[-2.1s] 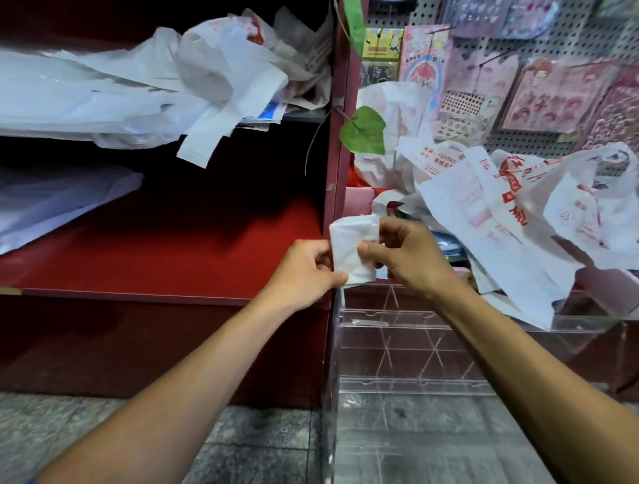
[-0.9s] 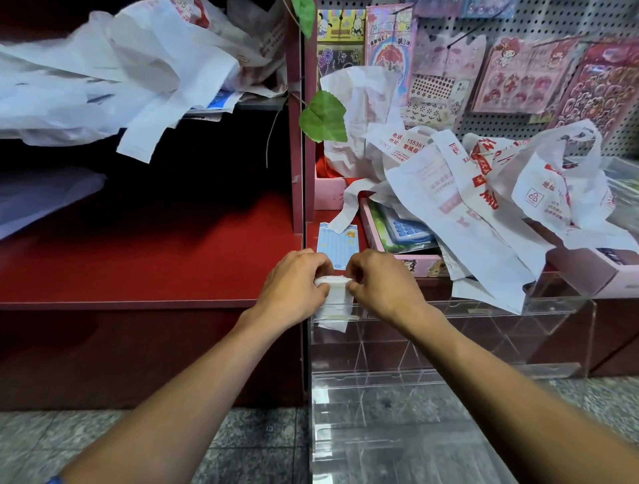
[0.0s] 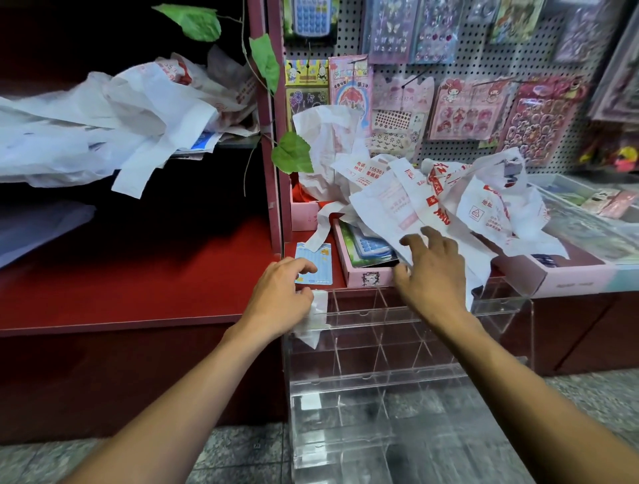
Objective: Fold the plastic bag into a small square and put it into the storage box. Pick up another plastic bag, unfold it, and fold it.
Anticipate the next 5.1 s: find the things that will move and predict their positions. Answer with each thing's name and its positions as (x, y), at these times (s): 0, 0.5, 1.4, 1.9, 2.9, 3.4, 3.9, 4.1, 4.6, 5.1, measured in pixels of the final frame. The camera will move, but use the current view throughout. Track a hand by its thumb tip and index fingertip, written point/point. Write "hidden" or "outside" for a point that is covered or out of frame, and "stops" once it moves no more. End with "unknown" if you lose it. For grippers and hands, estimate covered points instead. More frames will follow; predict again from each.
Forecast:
white plastic bag with red sun logo: (414, 220) (420, 218) (271, 265) (163, 318) (132, 293) (146, 280) (155, 280) (151, 278) (154, 282) (152, 284)
left hand: (307, 288)/(317, 268) (337, 278)/(348, 266) (245, 264)/(244, 261) (118, 303)/(131, 302) (74, 312)/(64, 305) (85, 303)/(91, 312) (98, 363)/(115, 313) (76, 316)/(80, 310) (67, 315)/(49, 306) (88, 346)/(101, 307)
right hand: (401, 268)/(405, 249) (410, 275)/(412, 257) (297, 304)/(290, 285) (224, 304)/(218, 283) (173, 282)/(178, 266) (178, 304)/(178, 302) (221, 280)/(203, 278) (238, 272)/(223, 269) (248, 260)/(246, 238) (191, 324)/(199, 283)

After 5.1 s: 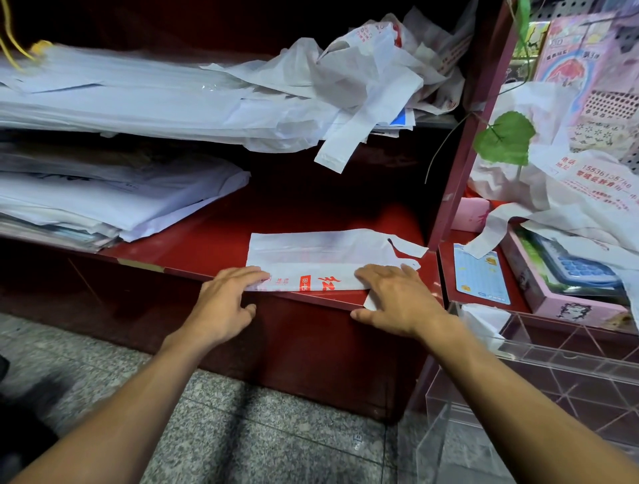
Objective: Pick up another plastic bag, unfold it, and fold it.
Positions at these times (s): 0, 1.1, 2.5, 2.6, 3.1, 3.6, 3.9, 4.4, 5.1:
white plastic bag with red sun logo: (319, 261) (327, 267) (319, 262) (323, 257) (330, 268) (331, 268) (332, 268) (327, 264) (333, 263)
left hand: (254, 306)/(267, 272) (279, 313)/(287, 306) (250, 298)/(264, 285) (256, 285)/(263, 280) (258, 270)/(253, 258) (319, 305)/(327, 259) (311, 299)/(329, 269) (314, 293)/(315, 261) (310, 299)/(304, 254)
right hand: (350, 311)/(355, 269) (344, 290)/(334, 285) (371, 292)/(387, 298) (376, 277)/(385, 289) (379, 270)/(389, 256) (383, 276)/(381, 277) (384, 278)/(383, 279) (363, 280)/(365, 281) (357, 313)/(366, 287)

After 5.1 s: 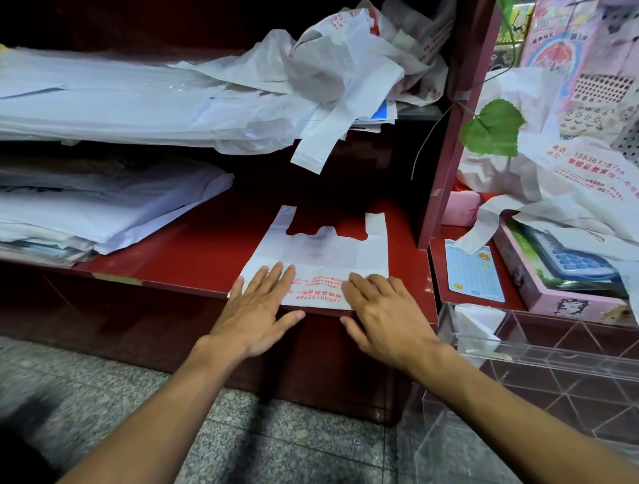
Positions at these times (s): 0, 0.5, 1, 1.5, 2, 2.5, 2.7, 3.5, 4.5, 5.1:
white plastic bag with red sun logo: (319, 267) (315, 274) (318, 275) (311, 280) (310, 294) (317, 268) (317, 270) (313, 295) (313, 287) (338, 279)
left hand: (297, 306)/(289, 259) (247, 300)/(253, 288) (252, 281)/(245, 261) (252, 317)/(267, 260) (238, 307)/(257, 281) (253, 283)/(253, 263) (255, 275)/(244, 254) (248, 308)/(260, 296) (268, 287)/(261, 264) (301, 296)/(286, 276)
right hand: (347, 319)/(355, 291) (379, 292)/(371, 293) (380, 273)/(393, 247) (344, 298)/(355, 258) (378, 305)/(364, 284) (388, 274)/(397, 291) (390, 276)/(389, 266) (370, 327)/(362, 292) (355, 267)/(355, 247) (330, 336)/(320, 290)

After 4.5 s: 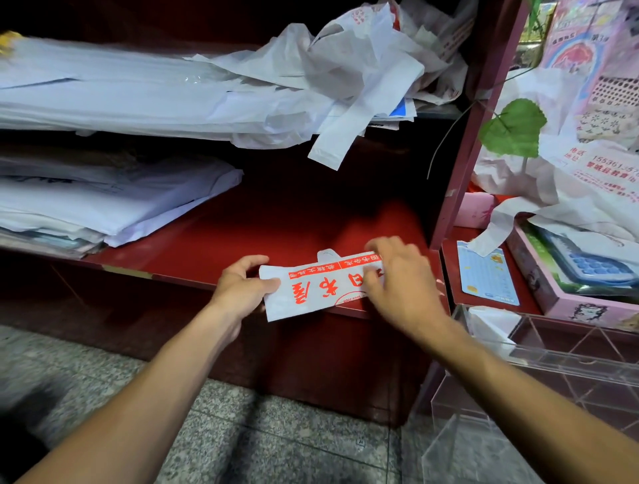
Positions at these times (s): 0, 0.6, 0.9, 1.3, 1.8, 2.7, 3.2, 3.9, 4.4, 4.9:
white plastic bag with red sun logo: (324, 285) (350, 278) (352, 275) (356, 282) (350, 279) (348, 271) (355, 272) (353, 280) (359, 286) (352, 294)
left hand: (278, 284)/(271, 260) (312, 294)/(297, 273) (289, 304)/(304, 276) (318, 327)/(337, 292) (316, 311)/(328, 300) (327, 296)/(319, 303) (341, 300)/(332, 280) (333, 301)/(328, 302) (335, 289)/(327, 279) (339, 333)/(347, 285)
right hand: (367, 266)/(368, 246) (340, 335)/(331, 289) (353, 321)/(351, 307) (374, 324)/(370, 310) (358, 331)/(366, 292) (374, 287)/(387, 308) (376, 283)/(387, 272) (367, 302)/(368, 296) (385, 297)/(387, 275) (371, 324)/(372, 294)

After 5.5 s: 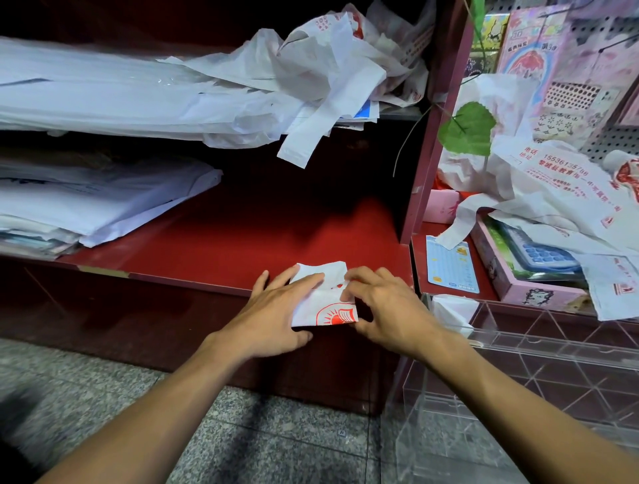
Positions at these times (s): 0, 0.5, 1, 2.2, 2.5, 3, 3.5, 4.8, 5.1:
white plastic bag with red sun logo: (324, 294) (323, 292) (324, 273) (354, 281) (413, 247) (513, 289) (480, 312) (456, 330) (456, 330)
white plastic bag with red book logo: (611, 285) (611, 285) (611, 285) (611, 285) (611, 285) (611, 285) (611, 285) (617, 277) (625, 272)
left hand: (312, 334)/(322, 271) (301, 315)/(314, 263) (309, 269)/(301, 287) (357, 288)/(353, 295) (419, 259)/(421, 264) (440, 329)/(466, 282) (447, 327)/(456, 274) (454, 284)/(457, 275) (458, 279)/(462, 269)
right hand: (348, 320)/(342, 298) (342, 307)/(334, 283) (343, 271)/(344, 279) (368, 272)/(378, 281) (415, 276)/(416, 272) (528, 282)/(523, 272) (507, 301)/(483, 288) (590, 303)/(597, 291) (622, 282)/(617, 284)

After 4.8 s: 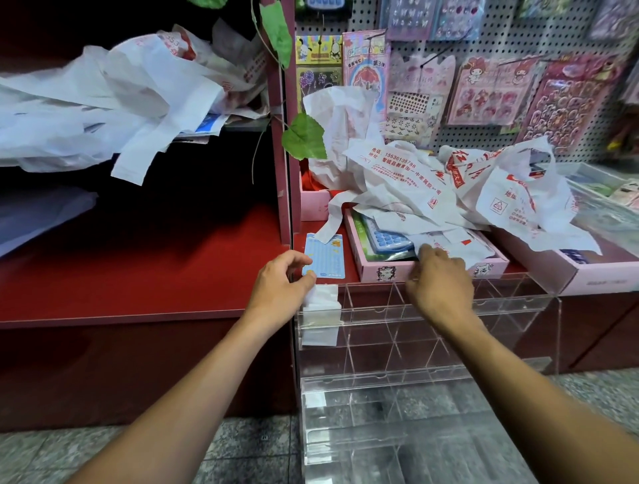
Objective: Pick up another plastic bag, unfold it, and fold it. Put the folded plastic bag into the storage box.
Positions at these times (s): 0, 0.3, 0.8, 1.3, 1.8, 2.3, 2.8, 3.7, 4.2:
white plastic bag with red book logo: (451, 247) (452, 241) (390, 240) (276, 253) (197, 287) (176, 285) (177, 287) (184, 280) (205, 270)
left hand: (313, 274)/(314, 265) (315, 269)/(317, 259) (337, 243)/(338, 238) (214, 270)/(212, 238) (109, 330)/(125, 291) (91, 310)/(113, 294) (88, 297)/(72, 280) (83, 310)/(90, 307) (131, 328)/(134, 295)
right hand: (419, 270)/(424, 260) (430, 250)/(429, 252) (333, 273)/(335, 273) (290, 311)/(283, 281) (211, 339)/(195, 282) (192, 322)/(192, 272) (214, 329)/(205, 331) (221, 321)/(210, 311) (256, 294)/(239, 290)

